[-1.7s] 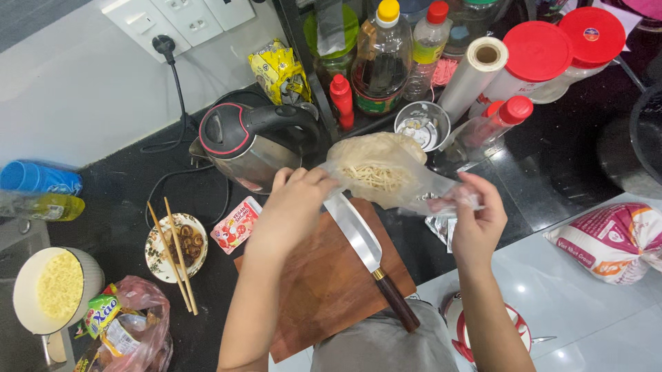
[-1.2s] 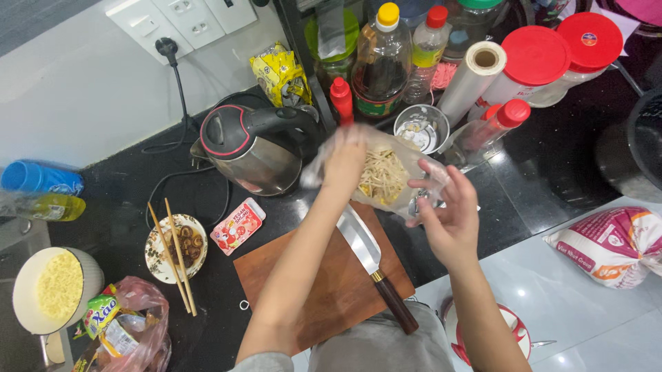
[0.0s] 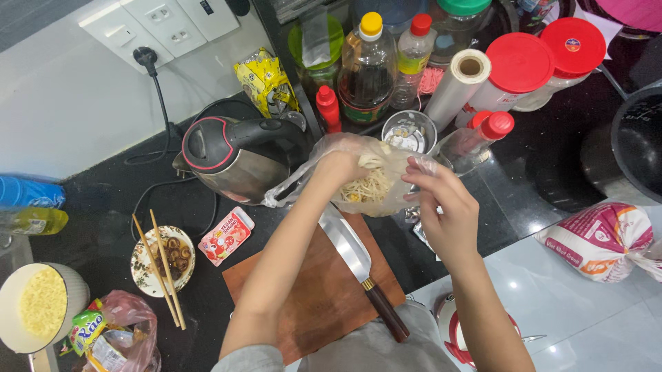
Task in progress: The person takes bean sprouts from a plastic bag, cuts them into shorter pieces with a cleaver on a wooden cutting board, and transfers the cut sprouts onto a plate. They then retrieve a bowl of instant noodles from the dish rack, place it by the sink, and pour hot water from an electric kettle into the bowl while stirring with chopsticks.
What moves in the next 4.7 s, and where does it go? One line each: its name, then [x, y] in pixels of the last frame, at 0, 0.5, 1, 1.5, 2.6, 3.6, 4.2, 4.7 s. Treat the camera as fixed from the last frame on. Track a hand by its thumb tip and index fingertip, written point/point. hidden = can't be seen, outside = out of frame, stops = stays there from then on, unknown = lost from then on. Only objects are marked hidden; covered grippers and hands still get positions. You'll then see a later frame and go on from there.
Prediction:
clear plastic bag of sprouts: [364, 178] [365, 179] [360, 184] [358, 189] [315, 200] stops
bunch of pale sprouts: hidden [366, 167] [352, 173] [314, 204] [284, 306] stops
small yellow food piece: hidden hidden hidden [297, 206] hidden [299, 289] [313, 293] hidden
left hand: [366, 174]/[365, 148] [352, 171]/[349, 168] [347, 178]/[357, 168] [308, 224]/[318, 210] [291, 321]/[270, 283] [294, 321]/[276, 285] [292, 327]/[276, 286] [284, 313]/[281, 296]
right hand: [425, 188]/[407, 174] [423, 193]/[404, 181] [419, 203]/[401, 191] [401, 212]/[413, 188] [292, 302]/[289, 284] [304, 295]/[303, 280] [317, 300]/[313, 288] [295, 322]/[301, 306]

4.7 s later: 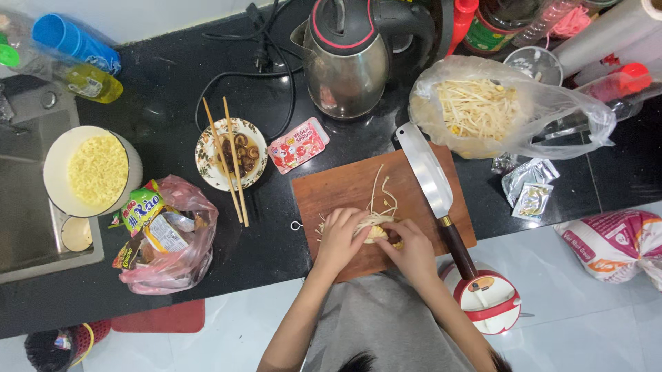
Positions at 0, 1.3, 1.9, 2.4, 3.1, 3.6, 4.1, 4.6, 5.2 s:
bunch of pale sprouts: [370, 227] [369, 233] [364, 231] [344, 231] [338, 226] [362, 223] [328, 228] [352, 230] [373, 226]
cleaver with dark wooden handle: [433, 188] [433, 188] [433, 188] [433, 188] [433, 188] [433, 188] [433, 188] [430, 191] [440, 227]
left hand: [368, 230]/[367, 213] [369, 250]/[386, 211] [365, 246]/[363, 228] [346, 220]/[346, 220] [350, 227]/[338, 229] [373, 229]/[372, 216] [347, 233]/[339, 225] [380, 242]/[383, 227] [379, 238]/[377, 211]
right hand: [378, 241]/[384, 227] [470, 114]/[478, 108] [466, 136]/[465, 114] [420, 224]/[429, 217] [371, 235]/[372, 227] [382, 233]/[384, 225] [397, 236]/[399, 231] [437, 236]/[452, 216] [436, 271]/[457, 245]

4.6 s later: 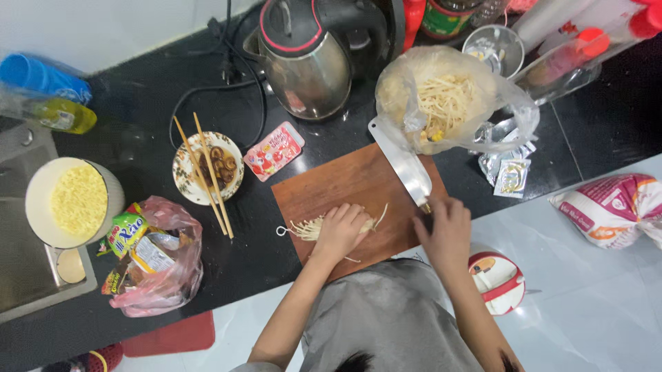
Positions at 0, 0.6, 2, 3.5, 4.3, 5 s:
bunch of pale sprouts: [336, 225] [355, 218] [359, 216] [349, 218] [342, 220] [357, 215]
cleaver with dark wooden handle: [411, 178] [423, 210] [362, 231] [340, 231] [371, 232] [411, 220]
left hand: [365, 234]/[366, 218] [363, 230]/[357, 203] [353, 220]/[348, 217] [330, 220]/[326, 216] [320, 222]/[322, 216] [354, 235]/[344, 195]
right hand: [418, 220]/[430, 199] [422, 255]/[440, 227] [393, 296]/[381, 254] [366, 294]/[361, 252] [387, 278]/[394, 240] [424, 259]/[428, 225]

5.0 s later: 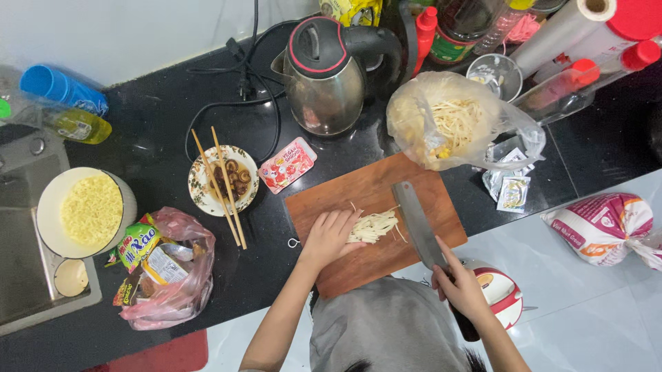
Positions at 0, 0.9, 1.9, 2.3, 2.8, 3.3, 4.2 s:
bunch of pale sprouts: [370, 227] [362, 228] [363, 231] [362, 217] [343, 229] stops
cleaver with dark wooden handle: [422, 232] [372, 209] [387, 198] [399, 192] [367, 170] hidden hidden
left hand: [366, 247]/[357, 208] [378, 249]/[355, 219] [369, 241]/[356, 220] [376, 237]/[350, 193] [307, 229]/[272, 212] [81, 352]/[47, 356] outside
right hand: [434, 271]/[437, 238] [401, 249]/[391, 221] [420, 231]/[410, 210] [423, 222]/[427, 187] [377, 168]/[373, 137] [140, 326]/[115, 320] outside

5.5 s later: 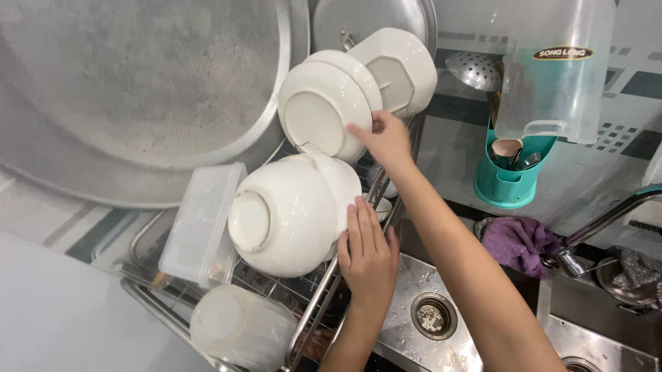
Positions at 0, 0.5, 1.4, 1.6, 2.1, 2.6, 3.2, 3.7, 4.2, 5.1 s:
white floral plate with lettering: [324, 112] [339, 55] outside outside outside outside outside outside stops
left hand: [385, 226]/[364, 203] [378, 227]/[361, 204] outside outside outside outside outside unknown
right hand: [348, 125]/[365, 115] [374, 78]/[377, 73] outside outside unknown

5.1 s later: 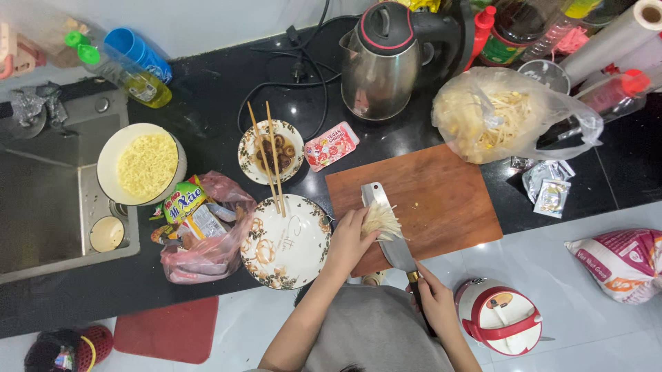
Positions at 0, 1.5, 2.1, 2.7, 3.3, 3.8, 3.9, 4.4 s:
bunch of pale sprouts: [381, 220] [282, 246] stops
cleaver with dark wooden handle: [392, 238] [351, 223] [439, 220] [440, 212] [430, 201] [480, 180] stops
left hand: [378, 233]/[367, 209] [331, 242]/[324, 227] [356, 209]/[354, 208] [346, 254]/[350, 243] [292, 239]/[281, 236] [489, 126]/[493, 122] [482, 123]/[486, 107] [455, 103]/[451, 95]
right hand: [420, 280]/[413, 261] [389, 268]/[384, 251] [451, 273]/[449, 256] [445, 264]/[451, 248] [470, 232]/[469, 213] [494, 193]/[506, 175] [497, 167]/[505, 144] [519, 144]/[526, 126]

